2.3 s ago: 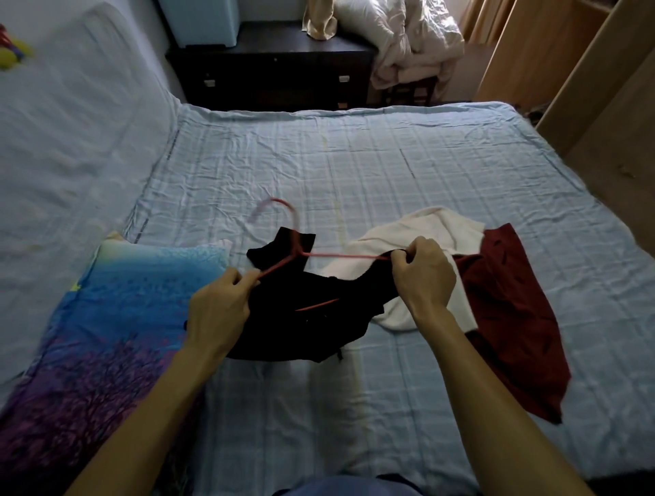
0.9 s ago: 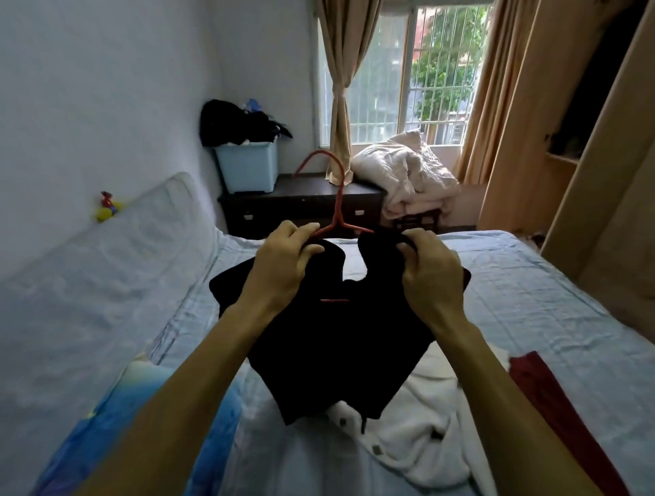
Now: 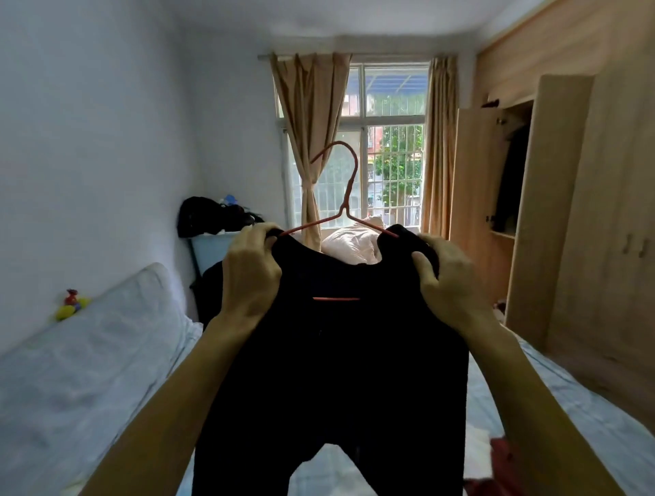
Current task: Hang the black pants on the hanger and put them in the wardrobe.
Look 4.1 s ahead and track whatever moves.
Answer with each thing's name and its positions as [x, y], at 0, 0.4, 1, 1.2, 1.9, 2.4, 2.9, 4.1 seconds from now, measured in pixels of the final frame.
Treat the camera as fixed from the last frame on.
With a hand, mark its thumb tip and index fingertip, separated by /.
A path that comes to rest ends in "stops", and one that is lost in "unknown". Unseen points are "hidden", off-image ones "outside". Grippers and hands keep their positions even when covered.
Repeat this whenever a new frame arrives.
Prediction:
black pants: [333, 368] [365, 388] [434, 443] [459, 481] hidden hidden hidden hidden
red wire hanger: [345, 210] [364, 213] [441, 224] [495, 218] hidden hidden hidden outside
left hand: [273, 237]/[276, 229] [285, 250]/[291, 240] [358, 270]/[356, 246] [394, 271]/[391, 236] outside unknown
right hand: [413, 255]/[413, 235] [423, 237]/[416, 234] [517, 259]/[514, 254] [601, 263]/[594, 255] unknown

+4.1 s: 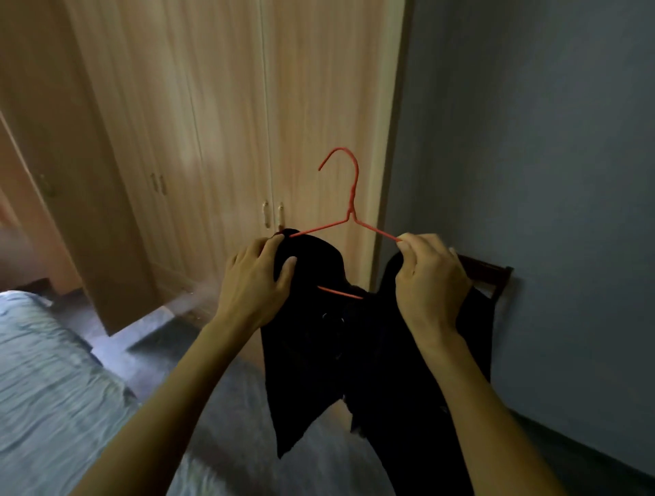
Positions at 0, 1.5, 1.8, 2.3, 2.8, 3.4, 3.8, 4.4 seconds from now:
black pants: [374, 363] [176, 199] [133, 200] [74, 190] [43, 182] outside outside outside
red wire hanger: [351, 214] [146, 145] [104, 149] [49, 143] [8, 140] outside outside outside
left hand: [290, 258]/[280, 236] [130, 170]/[116, 166] [85, 172]/[76, 167] [32, 166]/[25, 163] [6, 155]/outside outside outside outside
right hand: [408, 245]/[403, 240] [174, 152]/[171, 154] [132, 154]/[131, 156] [76, 149]/[76, 152] [36, 146]/[32, 146] outside outside outside

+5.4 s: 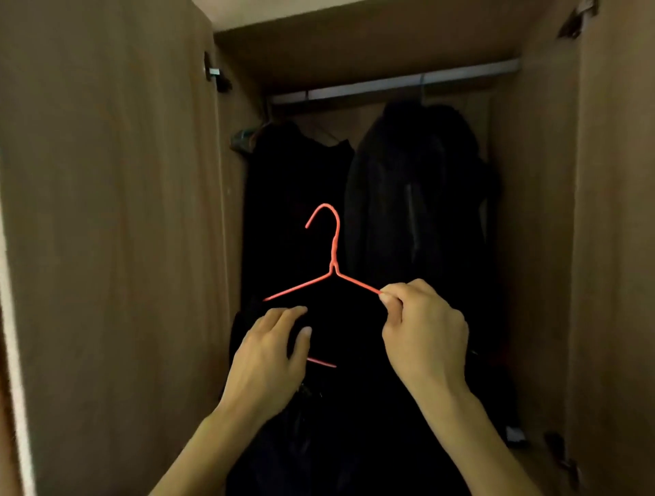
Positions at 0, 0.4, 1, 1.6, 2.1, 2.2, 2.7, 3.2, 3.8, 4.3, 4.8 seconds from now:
black pants: [348, 409] [370, 339] [364, 256] [399, 200] [394, 169] [392, 163] [387, 162] [387, 170] [371, 215] stops
red wire hanger: [334, 267] [362, 210] [333, 150] [366, 112] [357, 104] [355, 100] [354, 104] [353, 112] [357, 110] [357, 110] hidden
left hand: [309, 325]/[306, 303] [345, 257]/[342, 241] [318, 196]/[320, 185] [338, 156]/[340, 149] [354, 136]/[354, 128] [354, 135]/[354, 128] [345, 132]/[345, 128] [342, 134]/[342, 126] [330, 167]/[329, 159] [345, 259]/[348, 249] [392, 380]/[404, 372]
right hand: [389, 290]/[382, 287] [408, 224]/[400, 220] [357, 163]/[357, 159] [383, 113]/[388, 110] [372, 97]/[370, 99] [369, 94]/[365, 96] [367, 94]/[366, 96] [364, 111]/[365, 109] [341, 161]/[339, 154] [379, 252]/[379, 247] [439, 398]/[447, 393]

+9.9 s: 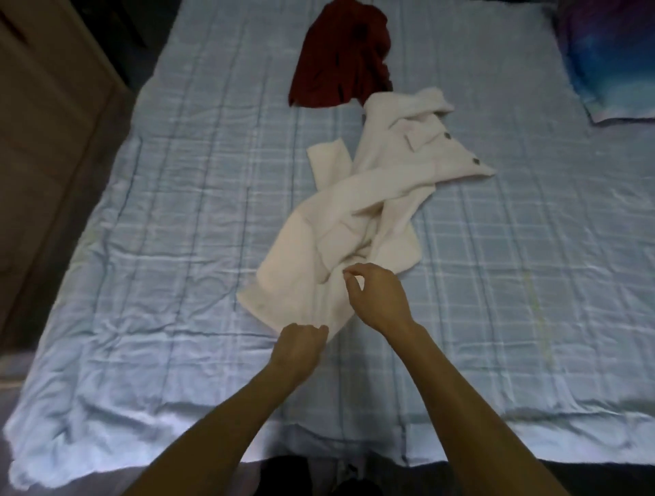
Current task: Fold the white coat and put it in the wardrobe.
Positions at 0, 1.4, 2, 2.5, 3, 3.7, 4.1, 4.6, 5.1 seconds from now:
white coat: [363, 205] [374, 214] [395, 182] [405, 188] [395, 158] [397, 141] [414, 186] [409, 185] [396, 187]
left hand: [313, 365]/[319, 350] [342, 282]/[334, 280] [378, 245]/[368, 203] [421, 132]/[395, 134] outside outside [407, 79]/[399, 51] [422, 202]/[398, 203] [351, 113]/[344, 136]
right hand: [347, 273]/[344, 270] [339, 292]/[341, 275] [392, 222]/[386, 214] [446, 119]/[442, 110] [478, 99]/[508, 54] [552, 33]/[531, 65] [584, 5]/[582, 55] outside/[555, 44] [536, 76]/[506, 79]

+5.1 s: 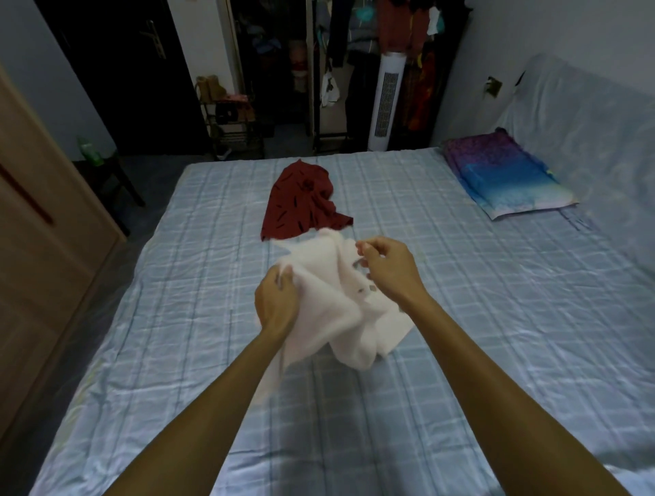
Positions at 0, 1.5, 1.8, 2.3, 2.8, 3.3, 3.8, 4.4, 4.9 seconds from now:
white coat: [333, 299] [293, 354] [308, 348] [326, 284] [311, 214] [287, 208] [270, 214] [338, 222] [327, 255]
left hand: [285, 268]/[285, 277] [268, 378]/[259, 402] [303, 372]/[288, 396] [297, 231]/[288, 173] [300, 61]/[308, 45] [256, 34]/[266, 21] [208, 52]/[216, 41] [322, 125]/[312, 40] [320, 93]/[317, 91]
right hand: [367, 244]/[355, 245] [290, 309]/[304, 322] [288, 324]/[295, 326] [327, 226]/[312, 223] [309, 103]/[313, 87] [305, 248]/[293, 214] [303, 223]/[300, 221] [326, 77]/[311, 71] [341, 159]/[350, 149]

